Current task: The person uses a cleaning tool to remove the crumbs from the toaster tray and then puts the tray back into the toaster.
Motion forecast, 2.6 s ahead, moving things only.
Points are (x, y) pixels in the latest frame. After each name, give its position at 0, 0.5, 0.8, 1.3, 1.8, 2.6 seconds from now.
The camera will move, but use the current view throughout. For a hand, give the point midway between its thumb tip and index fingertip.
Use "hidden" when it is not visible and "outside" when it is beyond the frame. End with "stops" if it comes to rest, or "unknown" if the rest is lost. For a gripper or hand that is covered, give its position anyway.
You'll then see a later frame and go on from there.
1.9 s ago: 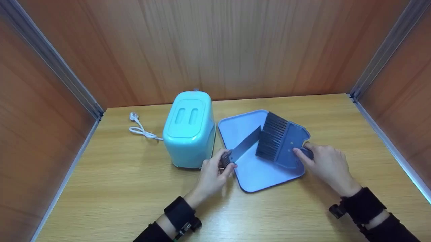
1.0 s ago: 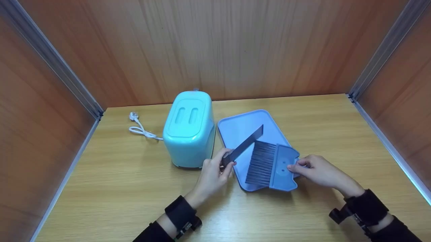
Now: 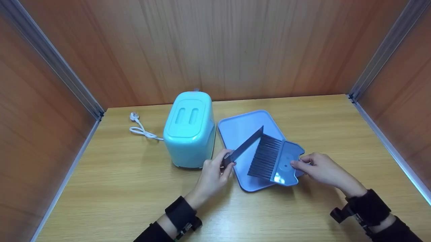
blue hand brush: (277, 161) (278, 165) (278, 160) (280, 166) (280, 164) (267, 141)
metal crumb tray with gray handle: (243, 147) (243, 146) (243, 146) (244, 146) (245, 147) (233, 154)
right hand: (295, 169) (295, 172) (295, 169) (298, 172) (295, 172) (282, 157)

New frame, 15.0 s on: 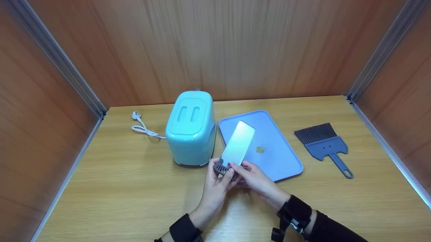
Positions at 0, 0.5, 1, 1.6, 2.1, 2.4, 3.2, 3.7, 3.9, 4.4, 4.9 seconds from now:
metal crumb tray with gray handle: (236, 148) (236, 151) (234, 154) (219, 179) (206, 198) (196, 200) (189, 188) (188, 181) (188, 179) (188, 177) (189, 174)
left hand: (227, 165) (226, 165) (212, 150) (189, 133) (184, 141) stops
right hand: (226, 165) (225, 164) (224, 167) (213, 195) (202, 216) (191, 217) (182, 203) (182, 190) (182, 185) (183, 182) (185, 183)

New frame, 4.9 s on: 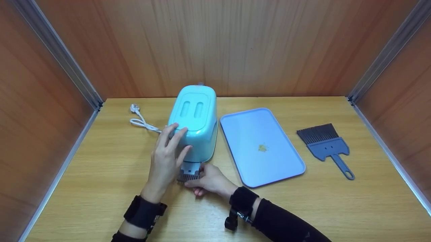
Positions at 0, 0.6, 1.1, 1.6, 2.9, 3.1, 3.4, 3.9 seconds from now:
metal crumb tray with gray handle: (190, 171) (191, 167) (192, 165) stops
left hand: (187, 137) (186, 137) (186, 138) (187, 137) (186, 137) (186, 137) (186, 137) (172, 127)
right hand: (186, 180) (189, 176) (191, 178) (192, 177) (193, 174) (193, 174) (195, 174) (205, 168)

